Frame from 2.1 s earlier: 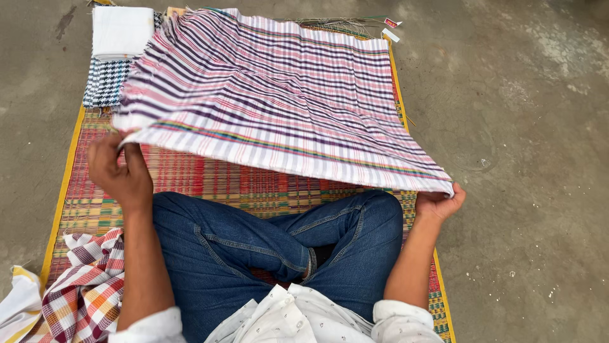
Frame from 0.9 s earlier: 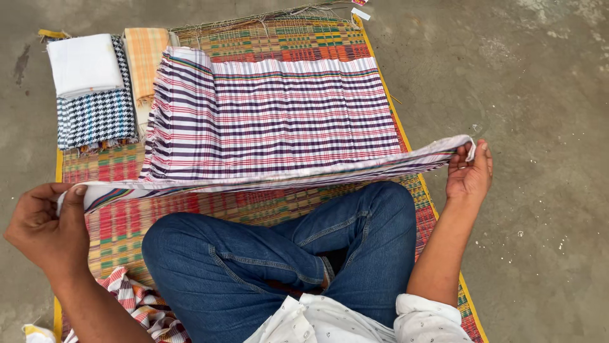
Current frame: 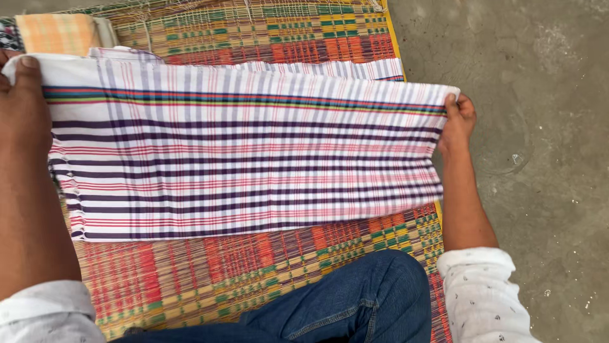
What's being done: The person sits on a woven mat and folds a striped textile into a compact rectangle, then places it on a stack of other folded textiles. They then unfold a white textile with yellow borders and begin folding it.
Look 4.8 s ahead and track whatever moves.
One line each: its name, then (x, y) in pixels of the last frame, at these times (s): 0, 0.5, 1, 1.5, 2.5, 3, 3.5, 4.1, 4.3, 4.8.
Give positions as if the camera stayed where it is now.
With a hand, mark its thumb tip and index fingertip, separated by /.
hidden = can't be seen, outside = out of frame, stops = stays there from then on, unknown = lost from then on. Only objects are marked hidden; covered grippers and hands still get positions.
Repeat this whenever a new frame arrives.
white cloth with purple and red stripes: (247, 148) (243, 143) (238, 149) (236, 148) (262, 143) (258, 158) (255, 158) (253, 158) (252, 162) (246, 159)
left hand: (23, 67)/(33, 69) (58, 75)/(59, 74) unknown
right hand: (450, 96)/(447, 98) (417, 65)/(415, 66) (404, 78)/(414, 73) (408, 184)/(409, 178) (427, 199)/(437, 196) (417, 200)/(424, 199) (418, 201)/(425, 202) (423, 207)/(436, 203) (409, 203)/(422, 190) (385, 198)/(415, 179)

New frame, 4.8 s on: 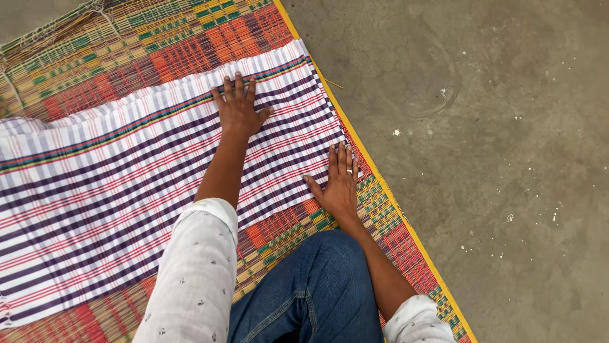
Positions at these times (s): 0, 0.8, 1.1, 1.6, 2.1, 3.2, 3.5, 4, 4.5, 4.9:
white cloth with purple and red stripes: (152, 181) (177, 165) (208, 139) (176, 163) (179, 182) (144, 186) (144, 179) (150, 170) (157, 180) (137, 194)
left hand: (271, 110)/(258, 82) (331, 113)/(326, 82) (331, 73)/(321, 38) (332, 166)/(330, 134) (152, 210)/(107, 212) (248, 206)/(249, 173) (215, 112)/(200, 81) (280, 157)/(291, 134) (272, 86)/(254, 45) (254, 247)/(236, 208)
right hand: (307, 176)/(332, 149) (309, 170)/(330, 145) (307, 168)/(334, 143) (308, 170)/(333, 140) (322, 179)/(345, 147) (266, 181)/(286, 146) (256, 193)/(285, 150) (257, 197)/(267, 177) (265, 187)/(273, 170) (284, 158)/(302, 141)

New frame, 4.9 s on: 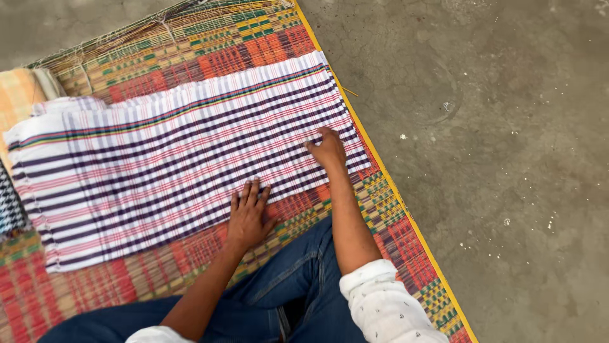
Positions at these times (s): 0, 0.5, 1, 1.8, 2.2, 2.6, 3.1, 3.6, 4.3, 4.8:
white cloth with purple and red stripes: (190, 160) (206, 167) (223, 165) (245, 184) (245, 184) (245, 184) (244, 179) (228, 186) (259, 169) (247, 173)
left hand: (278, 218)/(265, 183) (249, 217)/(214, 201) (223, 226)/(221, 201) (198, 204)/(166, 200) (74, 219)/(66, 218) (4, 230)/(31, 212) outside/(14, 210) (77, 191)/(83, 189) (143, 202)/(136, 204) (141, 198)/(109, 196)
right hand: (307, 144)/(323, 131) (359, 158)/(378, 155) (380, 141)/(386, 137) (285, 150)/(289, 140) (256, 174)/(257, 170) (146, 184)/(126, 172) (144, 186)/(127, 175) (216, 200)/(219, 198) (257, 186)/(257, 184) (215, 176)/(216, 173)

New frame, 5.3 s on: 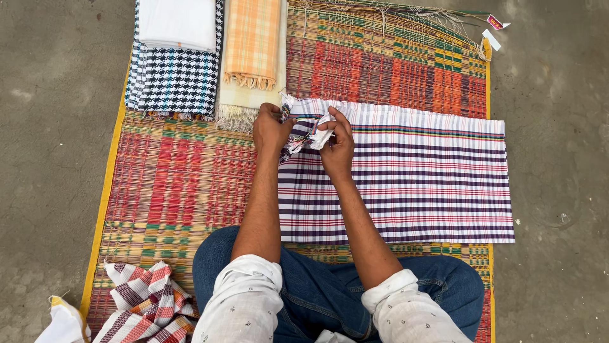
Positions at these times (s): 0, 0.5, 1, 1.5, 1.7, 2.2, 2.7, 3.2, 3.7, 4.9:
white cloth with purple and red stripes: (392, 173) (390, 177) (382, 173) (382, 171) (382, 166) (383, 173) (372, 163) (371, 164) (377, 157) (389, 170)
left hand: (292, 121)/(277, 113) (267, 102)/(264, 106) (323, 124)/(311, 117) (318, 117)/(314, 130) (320, 118)/(310, 131) (323, 152)/(313, 146) (375, 242)/(370, 209) (305, 199)/(266, 193) (279, 190)/(240, 201) (347, 103)/(330, 76)
right hand: (318, 136)/(319, 127) (292, 124)/(300, 96) (330, 153)/(360, 144) (305, 179)/(317, 159) (289, 199)/(301, 174) (264, 217)/(261, 206) (378, 200)/(380, 200) (362, 187)/(363, 186) (345, 188)/(348, 182) (397, 112)/(420, 104)

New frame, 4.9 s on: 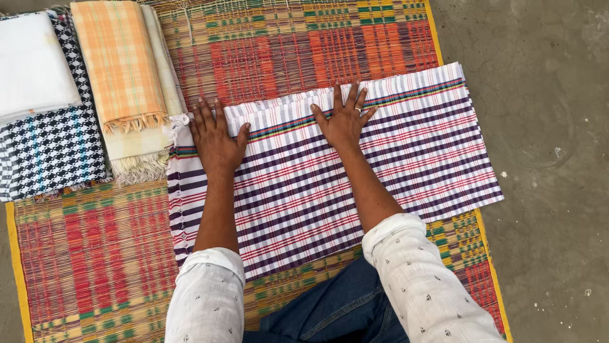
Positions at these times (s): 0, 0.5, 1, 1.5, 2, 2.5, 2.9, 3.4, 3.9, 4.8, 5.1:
white cloth with purple and red stripes: (333, 170) (333, 167) (325, 165) (315, 160) (312, 154) (316, 156) (318, 159) (320, 157) (327, 163) (312, 194) (307, 180)
left hand: (247, 123)/(215, 100) (318, 187)/(307, 159) (223, 222)/(180, 217) (366, 241)/(357, 203) (361, 239)/(349, 203) (364, 240)/(350, 203) (364, 240)/(350, 203) (364, 240)/(349, 203) (272, 255)/(273, 229) (174, 290)/(173, 277) (152, 218)/(148, 216)
right hand: (312, 108)/(338, 86) (343, 114)/(353, 102) (417, 162)/(423, 162) (459, 194)/(469, 199) (481, 176)/(476, 180) (492, 174)/(489, 165) (501, 166)/(501, 152) (473, 183)/(471, 182) (481, 175)/(474, 174) (514, 178)/(508, 185) (485, 115)/(480, 122)

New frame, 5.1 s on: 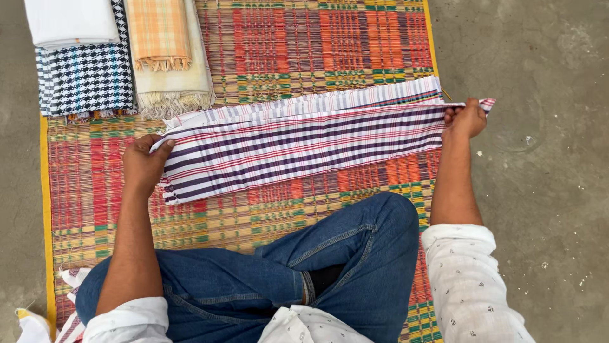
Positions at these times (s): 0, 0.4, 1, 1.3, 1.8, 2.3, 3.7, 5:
white cloth with purple and red stripes: (309, 141) (313, 141) (310, 137) (316, 132) (318, 139) (311, 139) (304, 141) (319, 133)
left hand: (172, 142)/(168, 142) (169, 127)/(165, 126) (216, 127)/(208, 111) (271, 174)/(268, 142) (233, 152)/(200, 125) (225, 147)/(186, 121) (226, 145)/(188, 119) (204, 174)/(155, 181)
right hand: (472, 100)/(467, 106) (453, 78)/(448, 83) (354, 94)/(365, 87) (244, 150)/(242, 128) (308, 126)/(326, 101) (384, 110)/(404, 93) (392, 110)/(411, 95) (344, 156)/(373, 137)

